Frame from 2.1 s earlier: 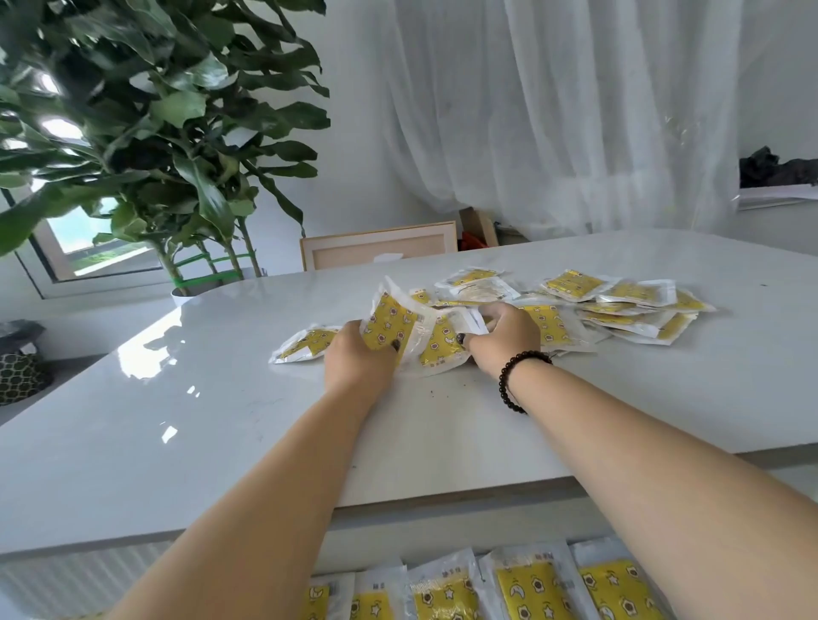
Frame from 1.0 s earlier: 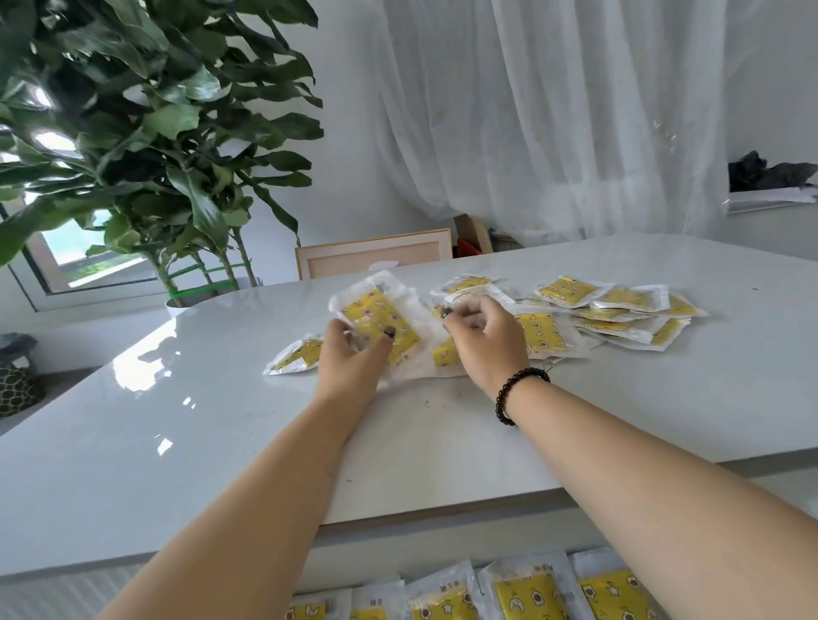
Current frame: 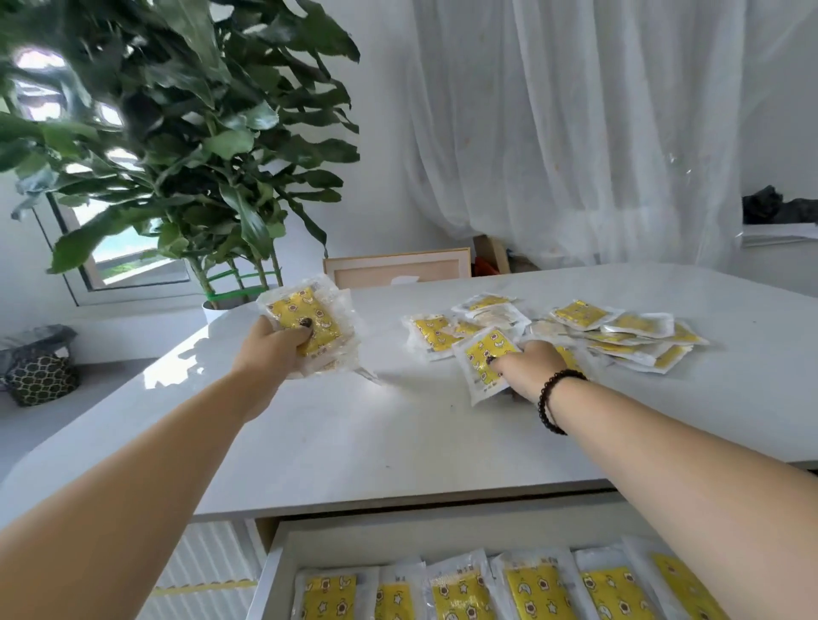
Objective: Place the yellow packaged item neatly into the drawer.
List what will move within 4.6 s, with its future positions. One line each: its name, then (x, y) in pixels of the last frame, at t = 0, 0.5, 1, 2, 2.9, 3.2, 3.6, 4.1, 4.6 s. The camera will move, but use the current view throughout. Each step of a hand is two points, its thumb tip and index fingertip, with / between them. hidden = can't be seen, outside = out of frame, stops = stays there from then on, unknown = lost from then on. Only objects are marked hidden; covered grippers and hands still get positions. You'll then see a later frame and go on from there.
yellow packets in clear wrappers: (307, 322) (314, 291) (286, 302) (353, 592) (383, 548) (393, 573) outside (351, 618) (362, 619)
yellow packets in clear wrappers: (491, 358) (482, 463) (332, 563) (477, 509) (485, 457) (489, 465) (501, 518) (449, 524) (465, 542)
left hand: (308, 328)/(305, 317) (310, 303)/(338, 291) (284, 312)/(348, 319) (403, 503)/(420, 498) (383, 450)/(411, 472) (396, 472)/(434, 489) (465, 514)/(464, 541) (414, 489)/(420, 523) (413, 504)/(432, 547)
right hand: (499, 366)/(510, 371) (495, 416)/(502, 423) (358, 519)/(375, 567) (525, 427)/(521, 484) (532, 450)/(597, 489) (514, 500)/(528, 454) (490, 607)/(517, 561) (499, 534)/(524, 481) (495, 507)/(480, 414)

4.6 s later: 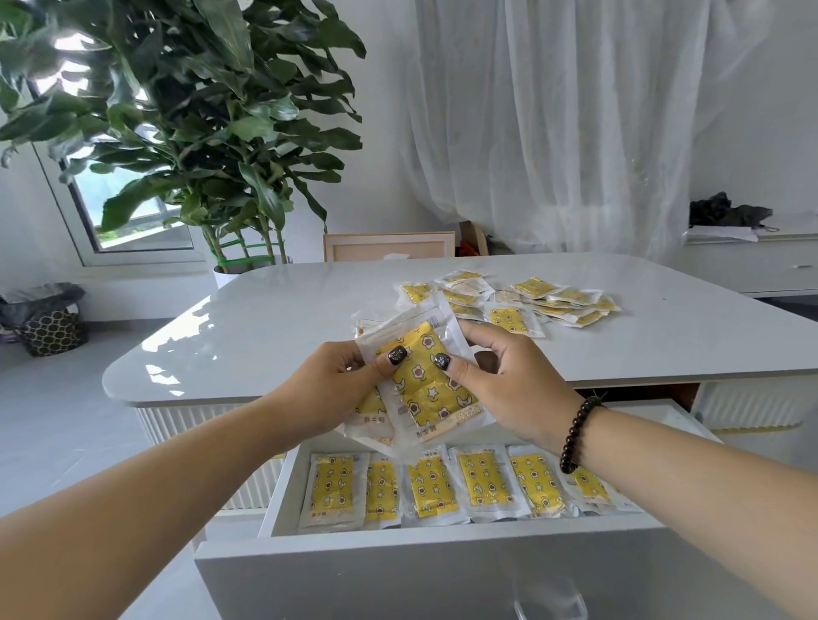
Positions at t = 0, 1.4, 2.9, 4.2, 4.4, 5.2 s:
yellow packets in clear wrappers: (371, 407) (330, 400) (416, 375) (549, 469) stops
yellow packets in clear wrappers: (424, 376) (417, 473) (402, 486) stops
left hand: (399, 354)/(408, 379) (328, 399)/(350, 343) (412, 376)/(402, 343) (460, 438)/(461, 415) (451, 434)/(458, 416) (451, 345)/(446, 335)
right hand: (441, 359)/(438, 319) (423, 459)/(433, 458) (438, 384)/(442, 383) (557, 468)/(576, 457) (566, 464)/(583, 456) (557, 343)/(555, 350)

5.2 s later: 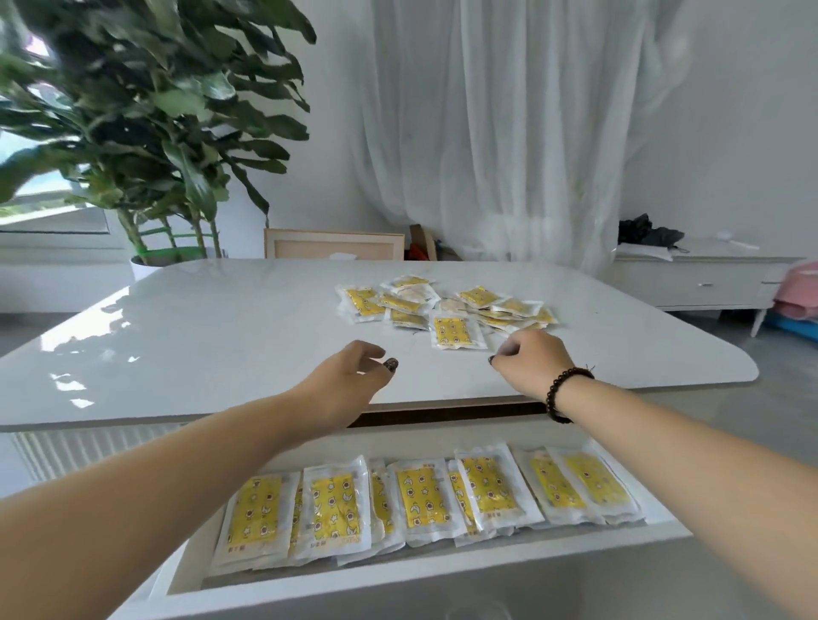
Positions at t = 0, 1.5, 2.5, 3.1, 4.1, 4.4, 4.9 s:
yellow patterned packet: (452, 331) (429, 360) (393, 406) (431, 498) (436, 538) (420, 482) (373, 346)
pile of yellow packets: (445, 306) (423, 306) (379, 322) (366, 335) (281, 334) stops
left hand: (390, 362)/(386, 349) (416, 307)/(406, 296) (356, 322)/(346, 314) (383, 427)/(378, 435) (357, 455)/(362, 454) (390, 468)/(400, 432) (369, 388)/(373, 369)
right hand: (498, 359)/(496, 366) (415, 315)/(433, 302) (371, 347)/(397, 323) (412, 351)/(419, 345) (447, 549)/(456, 519) (421, 468)/(417, 451) (487, 347)/(495, 352)

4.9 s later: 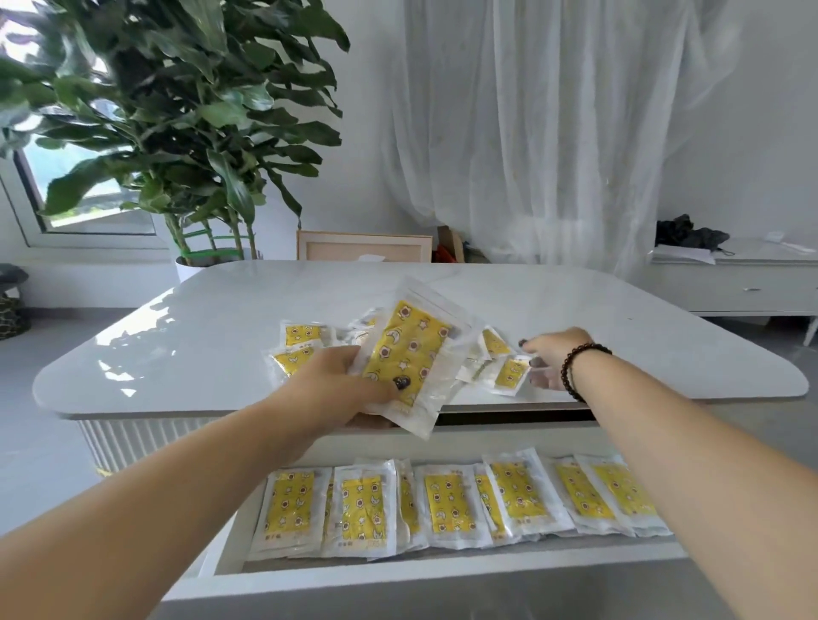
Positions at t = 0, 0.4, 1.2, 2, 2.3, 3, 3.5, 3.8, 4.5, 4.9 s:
yellow patterned packet: (406, 354) (378, 338) (396, 360) (463, 326) (407, 340) (393, 331) (457, 318) (446, 324) (486, 315) (448, 424)
yellow packets in clear wrappers: hidden hidden (346, 380) (294, 340) (272, 339) (286, 361) (330, 383) (369, 437) (386, 376) (372, 412)
left hand: (401, 394)/(405, 375) (395, 356)/(386, 343) (361, 359)/(370, 369) (297, 324)/(282, 335) (259, 323)/(208, 308) (269, 343)/(294, 330) (328, 386)/(354, 380) (391, 392)/(395, 412) (371, 375)/(375, 391) (414, 378)/(408, 406)
right hand: (515, 354)/(523, 359) (488, 376)/(493, 370) (434, 370)/(426, 352) (460, 330)/(459, 326) (396, 332)/(413, 341) (393, 328)/(422, 333) (453, 317)/(443, 309) (443, 317)/(430, 311) (484, 309)/(470, 298) (438, 411)/(457, 417)

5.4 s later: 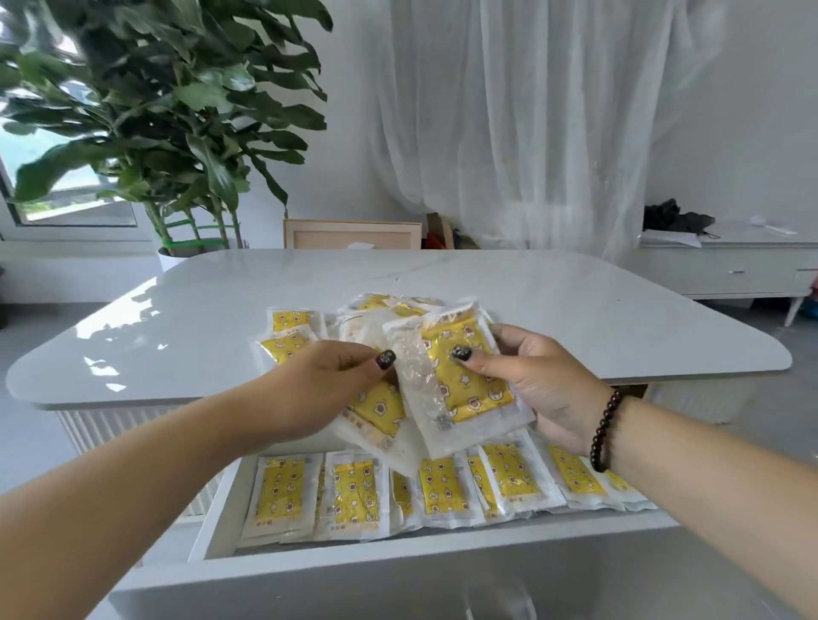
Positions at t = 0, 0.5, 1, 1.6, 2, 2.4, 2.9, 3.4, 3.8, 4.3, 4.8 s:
yellow patterned packet: (464, 371) (449, 376) (430, 391) (443, 468) (428, 470) stops
yellow packets in clear wrappers: (378, 409) (373, 424) (360, 432) (320, 356) (314, 376) (350, 376) (407, 374) (452, 417) (482, 396) (506, 439) (600, 454)
left hand: (406, 355)/(407, 392) (413, 379)/(422, 394) (422, 375)/(389, 411) (330, 357)/(349, 349) (321, 375)/(342, 373) (352, 385)/(357, 305) (404, 373)/(407, 360) (435, 399)/(444, 352) (446, 390)/(439, 367) (463, 405)/(461, 397) (483, 499)/(491, 462)
right hand: (456, 362)/(449, 345) (442, 366)/(435, 355) (419, 383)/(424, 363) (431, 457)/(447, 452) (414, 462)/(435, 458) (418, 407)/(432, 427) (431, 380)/(424, 374) (467, 410)/(450, 379) (484, 392)/(484, 363) (496, 444)/(494, 423) (600, 448)/(617, 443)

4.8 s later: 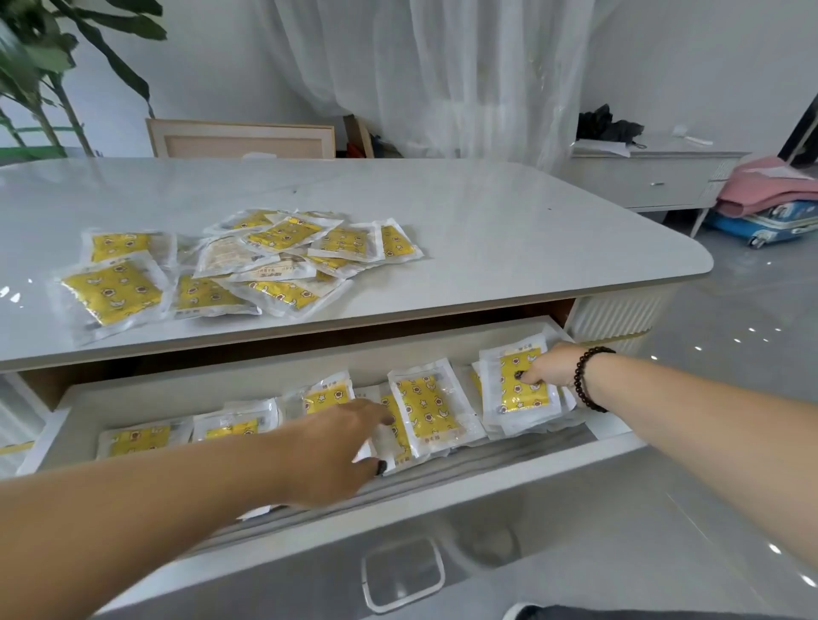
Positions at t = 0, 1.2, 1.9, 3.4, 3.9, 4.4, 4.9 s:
yellow packets in clear wrappers: (428, 407) (423, 410) (415, 417) stops
yellow packets in clear wrappers: (524, 380) (467, 396) (453, 413) stops
yellow patterned packet: (207, 294) (207, 294) (207, 294) (205, 286) (193, 295) (162, 254) (112, 262)
yellow patterned packet: (289, 294) (289, 294) (289, 294) (274, 291) (271, 290) (272, 289) (257, 254)
left hand: (387, 450)/(400, 405) (429, 439)/(438, 415) (340, 397)/(354, 373) (218, 293)/(135, 261) (168, 283)/(167, 282) (145, 266)/(150, 261) (106, 271)/(108, 249)
right hand: (524, 373)/(542, 364) (467, 386)/(496, 387) (421, 334)/(432, 340) (319, 277)/(331, 277) (270, 299)/(307, 295) (265, 314)/(293, 269) (299, 226)/(313, 271)

